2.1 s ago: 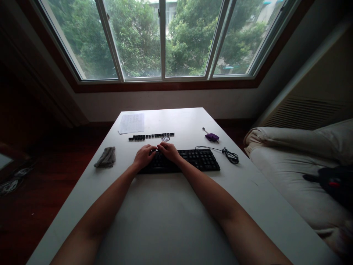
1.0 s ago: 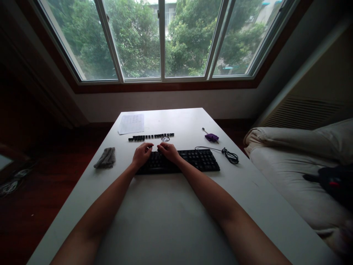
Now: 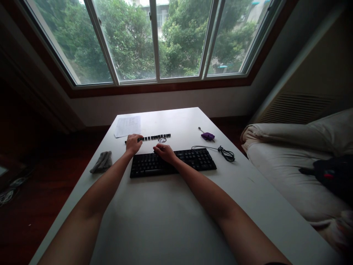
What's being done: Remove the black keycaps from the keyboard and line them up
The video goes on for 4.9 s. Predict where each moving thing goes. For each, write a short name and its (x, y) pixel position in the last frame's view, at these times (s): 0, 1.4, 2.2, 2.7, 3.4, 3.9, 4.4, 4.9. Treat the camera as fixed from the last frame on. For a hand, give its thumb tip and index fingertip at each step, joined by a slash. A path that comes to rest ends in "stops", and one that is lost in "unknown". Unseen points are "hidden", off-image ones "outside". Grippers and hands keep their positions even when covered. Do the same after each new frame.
left hand: (142, 141)/(143, 138) (143, 141)/(143, 139) (143, 142)/(143, 140) (149, 158)/(150, 156) (148, 157)/(150, 155) (148, 157)/(150, 155) (152, 160)/(154, 159) (152, 160)/(154, 158)
right hand: (154, 148)/(156, 153) (155, 148)/(156, 153) (155, 147)/(156, 152) (155, 147)/(154, 145) (155, 146)/(155, 148) (155, 149)/(154, 149) (155, 149)/(153, 147) (154, 153)/(155, 156)

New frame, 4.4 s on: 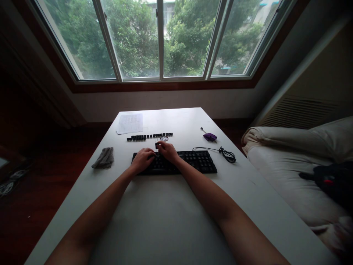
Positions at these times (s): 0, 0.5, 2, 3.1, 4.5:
right hand: (158, 147)/(156, 145) (157, 151)/(158, 153) (157, 151)/(158, 152) (161, 148)/(160, 150) (158, 145)/(159, 147)

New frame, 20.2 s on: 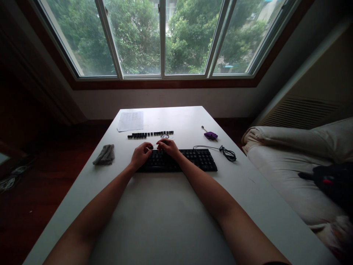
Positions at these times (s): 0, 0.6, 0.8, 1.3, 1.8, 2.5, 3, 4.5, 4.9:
wire keycap puller: (158, 145) (158, 145) (158, 144) (158, 143) (159, 143) (160, 141) (160, 141) (162, 141) (164, 139)
black keycap: (151, 147) (151, 147) (151, 147) (151, 147) (141, 143) (146, 135) (149, 134) hidden (150, 135)
left hand: (152, 151)/(153, 146) (151, 150)/(152, 146) (151, 150)/(152, 146) (151, 150)/(152, 147) (143, 144)/(143, 142) (147, 137)/(147, 135) (149, 136)/(150, 134) (152, 140)/(152, 140) (158, 152)/(158, 150)
right hand: (159, 143)/(157, 145) (159, 143)/(158, 144) (160, 143)/(158, 143) (160, 142)/(157, 142) (160, 142)/(158, 142) (161, 142)/(159, 141) (161, 142)/(159, 141) (161, 142)/(161, 141) (163, 139)/(161, 138)

